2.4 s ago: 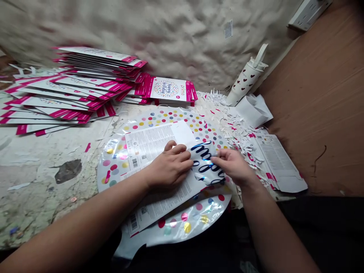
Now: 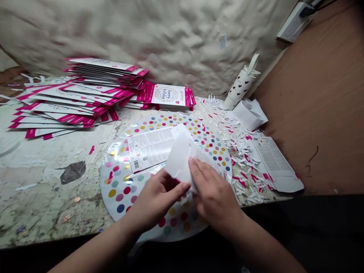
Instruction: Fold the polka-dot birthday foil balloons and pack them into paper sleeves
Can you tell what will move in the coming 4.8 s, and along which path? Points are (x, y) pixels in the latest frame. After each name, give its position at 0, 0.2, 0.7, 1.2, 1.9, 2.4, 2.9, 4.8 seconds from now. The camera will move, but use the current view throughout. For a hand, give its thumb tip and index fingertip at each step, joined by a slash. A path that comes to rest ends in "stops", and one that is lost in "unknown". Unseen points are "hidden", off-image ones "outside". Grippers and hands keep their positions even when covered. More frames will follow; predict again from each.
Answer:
white and pink paper sleeve: (185, 161) (183, 171) (182, 168) (182, 163) (178, 159) (180, 150) (116, 34) (103, 66)
stack of flat printed paper sleeves: (152, 146) (152, 146) (152, 146) (152, 146) (152, 146) (152, 146) (152, 146) outside
left hand: (185, 180)/(183, 170) (163, 171)/(150, 134) (167, 204)/(176, 196) (168, 181)/(171, 178) (164, 173)/(167, 178) (153, 171)/(158, 151) (71, 50)/(85, 36) outside
right hand: (198, 187)/(191, 160) (211, 180)/(201, 166) (195, 206)/(188, 196) (193, 192)/(181, 181) (177, 190)/(174, 177) (211, 166)/(216, 160) (221, 142)/(223, 129) (208, 173)/(208, 167)

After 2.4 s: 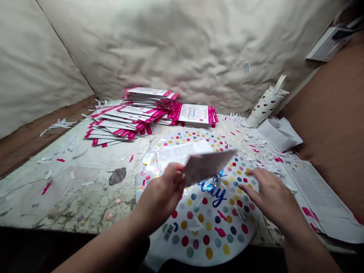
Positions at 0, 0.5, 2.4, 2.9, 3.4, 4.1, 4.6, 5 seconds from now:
white and pink paper sleeve: (208, 166) (168, 78) (149, 91) stops
stack of flat printed paper sleeves: (179, 155) (179, 155) (55, 197) (77, 187) (88, 185) stops
left hand: (184, 183)/(189, 166) (141, 90)/(149, 80) (11, 203)/(20, 194) (70, 207)/(88, 187) (165, 254)/(178, 246) (163, 246)/(176, 235) (171, 238)/(170, 244) (172, 249)/(177, 248)
right hand: (238, 187)/(243, 181) (249, 162)/(251, 149) (233, 193)/(232, 186) outside/(201, 234) (229, 234)/(217, 217) (226, 180)/(236, 169) (204, 267)/(196, 254) (203, 257)/(199, 248)

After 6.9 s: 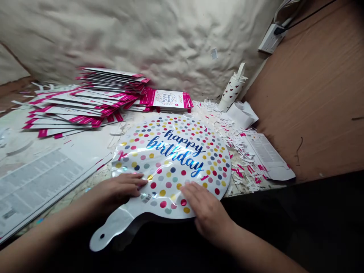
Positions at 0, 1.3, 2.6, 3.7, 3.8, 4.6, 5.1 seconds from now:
polka-dot birthday foil balloon: (173, 157) (169, 135) (148, 133) (173, 167) (176, 168) (176, 165) (181, 153)
left hand: (133, 196)/(141, 196) (155, 171)/(157, 152) (162, 176)/(166, 174) (144, 142)/(145, 149) (146, 138)/(146, 141) (155, 125)/(158, 121) (178, 158)/(179, 143)
right hand: (200, 205)/(184, 188) (166, 146)/(170, 132) (144, 159)/(132, 145) (196, 182)/(184, 176) (201, 183)/(189, 178) (201, 176)/(192, 175) (208, 164)/(205, 170)

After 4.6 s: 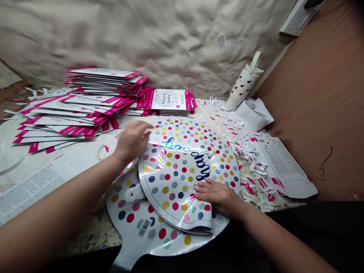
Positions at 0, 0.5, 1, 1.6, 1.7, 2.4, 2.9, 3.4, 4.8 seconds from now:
polka-dot birthday foil balloon: (176, 184) (182, 169) (172, 185) (169, 190) (170, 192) (172, 176) (176, 195) (173, 186) (178, 213)
left hand: (152, 136)/(156, 130) (179, 174)/(180, 154) (143, 154)/(144, 144) (131, 190)/(141, 182) (133, 197)/(145, 190) (164, 181)/(155, 163) (185, 174)/(194, 160) (174, 181)/(178, 163) (165, 212)/(182, 196)
right hand: (205, 198)/(195, 196) (213, 184)/(210, 189) (209, 194)/(199, 188) (212, 191)/(209, 193) (211, 180)/(208, 184) (219, 142)/(215, 140) (218, 201)/(206, 179) (209, 194)/(199, 197) (198, 205)/(184, 200)

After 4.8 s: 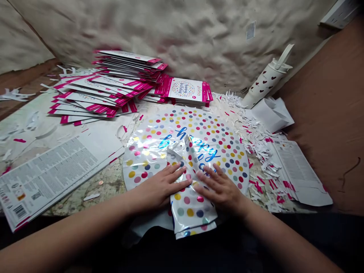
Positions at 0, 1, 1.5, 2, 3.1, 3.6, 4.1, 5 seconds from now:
polka-dot birthday foil balloon: (191, 193) (183, 157) (187, 156) (248, 105) (247, 116) stops
polka-dot birthday foil balloon: (199, 144) (199, 144) (199, 144) (199, 144) (190, 157) (186, 161) (185, 132) (183, 137)
left hand: (173, 194)/(191, 182) (176, 164)/(179, 150) (183, 161)/(172, 163) (206, 213)/(209, 211) unknown
right hand: (206, 192)/(195, 184) (177, 159)/(181, 144) (176, 167)/(183, 144) (248, 116)/(243, 108) (225, 195)/(215, 194) (243, 192)/(230, 174) (239, 142)/(238, 148) (222, 162)/(230, 150)

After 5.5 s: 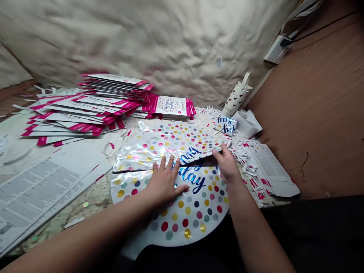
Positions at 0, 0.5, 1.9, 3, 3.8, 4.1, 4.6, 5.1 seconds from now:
polka-dot birthday foil balloon: (173, 150) (155, 144) (171, 182) (176, 180) (172, 167) (176, 172) (181, 197) (177, 170)
left hand: (189, 186)/(180, 161) (163, 198)/(165, 195) (136, 139)/(138, 145) (193, 171)/(199, 158) (180, 205)/(177, 178) (172, 193)/(174, 173) (165, 207)/(181, 195) (170, 173)/(161, 179)
right hand: (205, 152)/(213, 138) (145, 179)/(130, 168) (194, 196)/(185, 192) (203, 198)/(193, 198) (194, 178)/(192, 168) (194, 193)/(184, 188) (196, 199)/(186, 197) (186, 159)/(184, 159)

